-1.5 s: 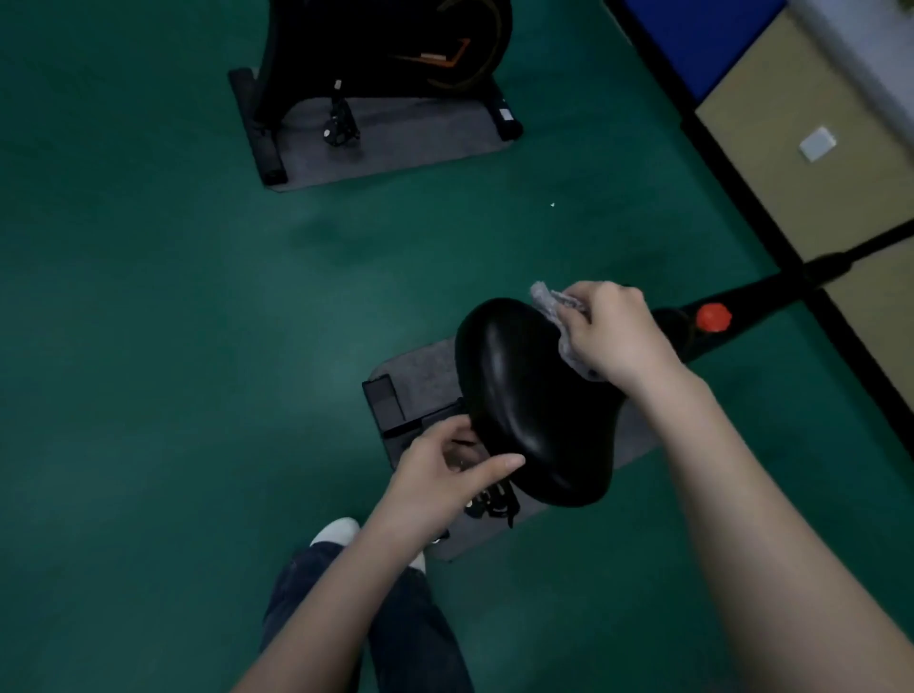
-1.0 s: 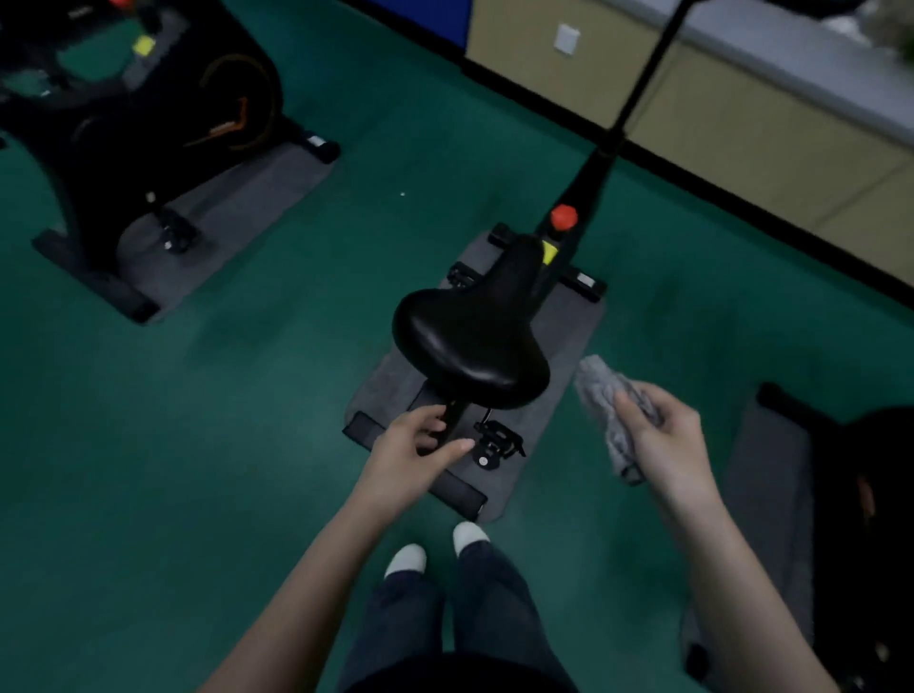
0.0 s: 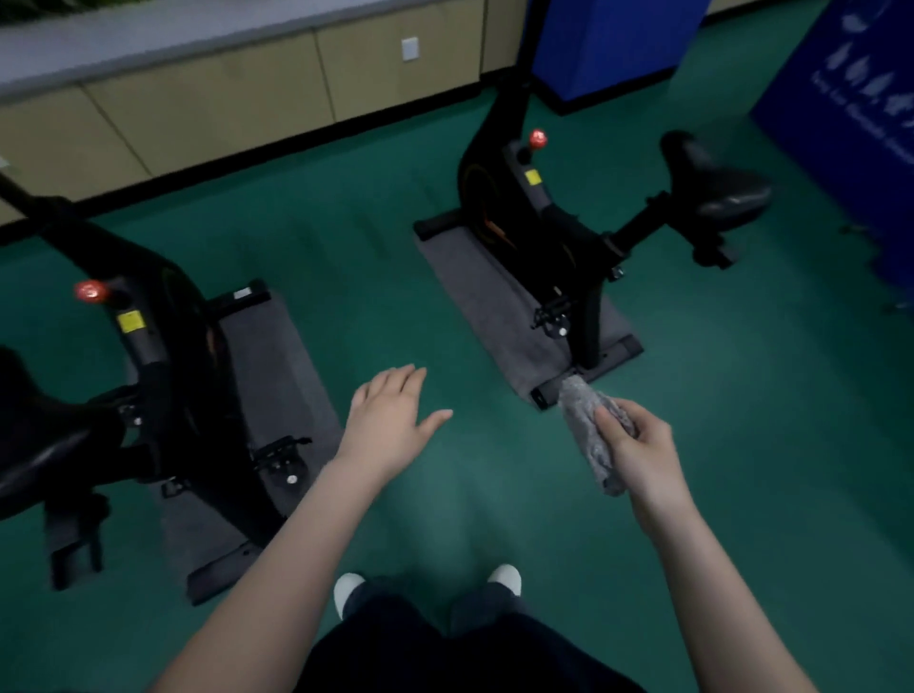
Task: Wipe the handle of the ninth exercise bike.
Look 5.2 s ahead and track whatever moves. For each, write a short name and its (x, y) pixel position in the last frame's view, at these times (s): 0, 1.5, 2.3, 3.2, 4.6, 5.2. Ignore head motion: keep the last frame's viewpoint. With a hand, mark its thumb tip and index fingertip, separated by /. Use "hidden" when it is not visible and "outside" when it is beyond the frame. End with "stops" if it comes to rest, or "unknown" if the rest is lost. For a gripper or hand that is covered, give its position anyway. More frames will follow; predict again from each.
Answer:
gray towel: (591, 429) (816, 192) (679, 173) (677, 152) (725, 172) (720, 169)
left hand: (449, 400)/(421, 354) (719, 198)/(681, 183) (690, 182)/(669, 186) (698, 183)/(688, 182) (695, 185)/(692, 181) (743, 195)/(693, 184)
right hand: (593, 410)/(584, 409) (819, 179)/(811, 176) (693, 170)/(680, 170) (685, 150)/(676, 145) (738, 174)/(726, 165) (712, 169)/(704, 171)

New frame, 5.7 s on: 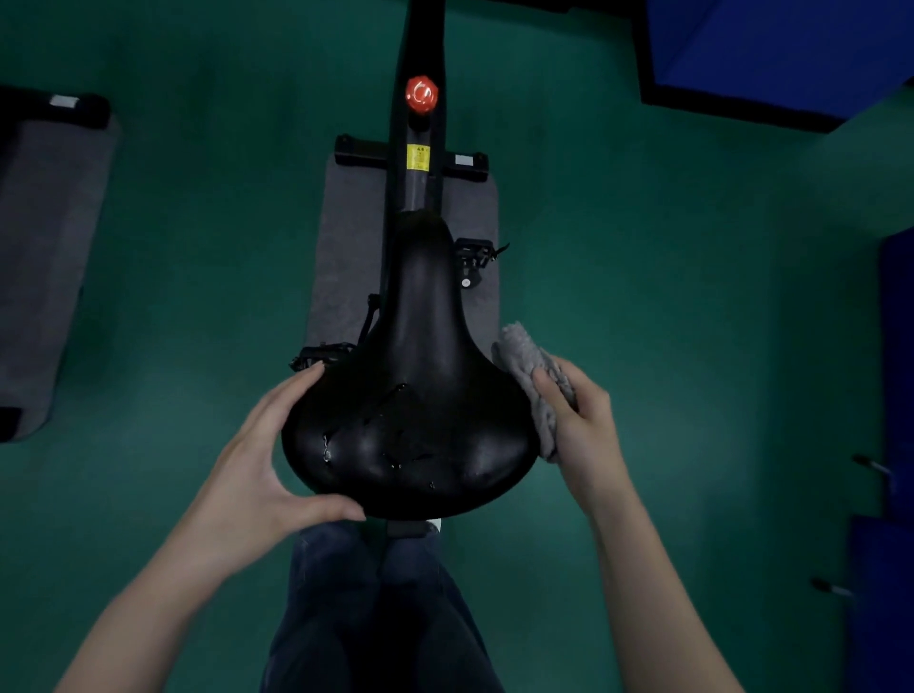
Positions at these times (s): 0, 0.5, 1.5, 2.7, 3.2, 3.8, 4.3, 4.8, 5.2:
gray towel: (534, 383) (550, 442) (395, 423) (308, 460) (275, 414) (375, 554) (297, 522) (480, 534) (356, 536)
left hand: (367, 529)/(337, 364) (366, 522)/(336, 371) (350, 523)/(331, 371) (385, 524)/(308, 474) (403, 522)/(311, 481) (461, 505)/(411, 499) (485, 493)/(432, 502) (522, 479)/(473, 468) (520, 476)/(475, 476)
right hand: (529, 373)/(517, 362) (554, 450)/(555, 428) (405, 449)/(408, 413) (372, 440)/(305, 451) (253, 407)/(264, 418) (375, 560)/(369, 556) (313, 540)/(310, 531) (492, 545)/(487, 549) (362, 555)/(349, 549)

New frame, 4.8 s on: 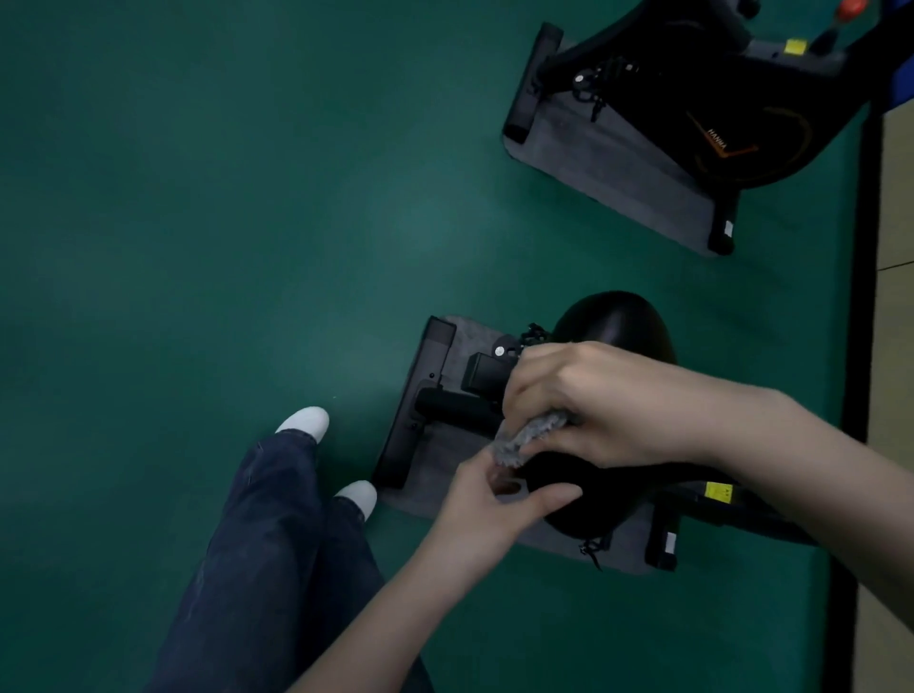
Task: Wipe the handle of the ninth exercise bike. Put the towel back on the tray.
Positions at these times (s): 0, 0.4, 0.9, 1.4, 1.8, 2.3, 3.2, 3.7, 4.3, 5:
gray towel: (528, 436) (541, 324) (668, 327) (776, 471) outside outside outside outside outside outside
left hand: (582, 494)/(557, 450) (582, 494)/(564, 448) (590, 485)/(564, 426) (588, 387)/(600, 350) (706, 505)/(728, 467) outside outside outside outside outside
right hand: (517, 445)/(503, 439) (525, 325)/(524, 317) (669, 290)/(665, 294) (810, 453)/(798, 440) outside outside outside outside outside outside

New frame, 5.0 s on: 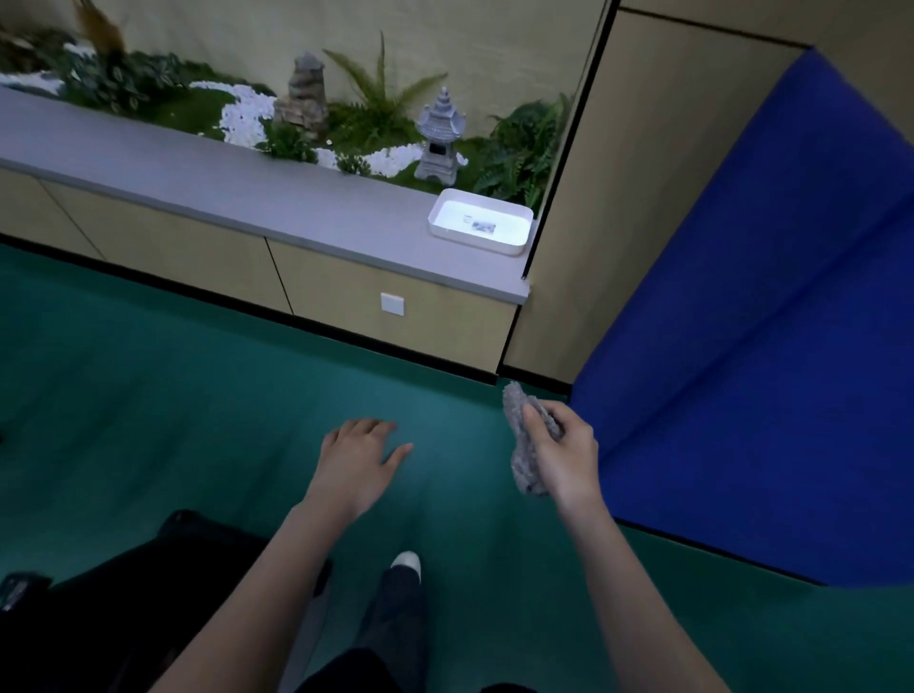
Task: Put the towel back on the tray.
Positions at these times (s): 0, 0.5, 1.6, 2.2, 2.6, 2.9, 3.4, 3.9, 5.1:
gray towel: (524, 436) (505, 313) (507, 175) (468, 120) (470, 110) (481, 106) (478, 107) (475, 106) (481, 190)
left hand: (406, 441)/(392, 419) (413, 315)/(403, 308) (448, 176)/(438, 177) (457, 109)/(461, 118) (475, 91)/(482, 110) (471, 103)/(481, 103) (467, 91)/(477, 99) (462, 98)/(465, 107) (472, 173)/(471, 180)
right hand: (528, 406)/(521, 405) (505, 292)/(502, 293) (505, 158)/(504, 160) (471, 106)/(471, 110) (476, 97)/(470, 97) (499, 90)/(492, 100) (497, 95)/(483, 104) (489, 97)/(488, 88) (493, 181)/(497, 187)

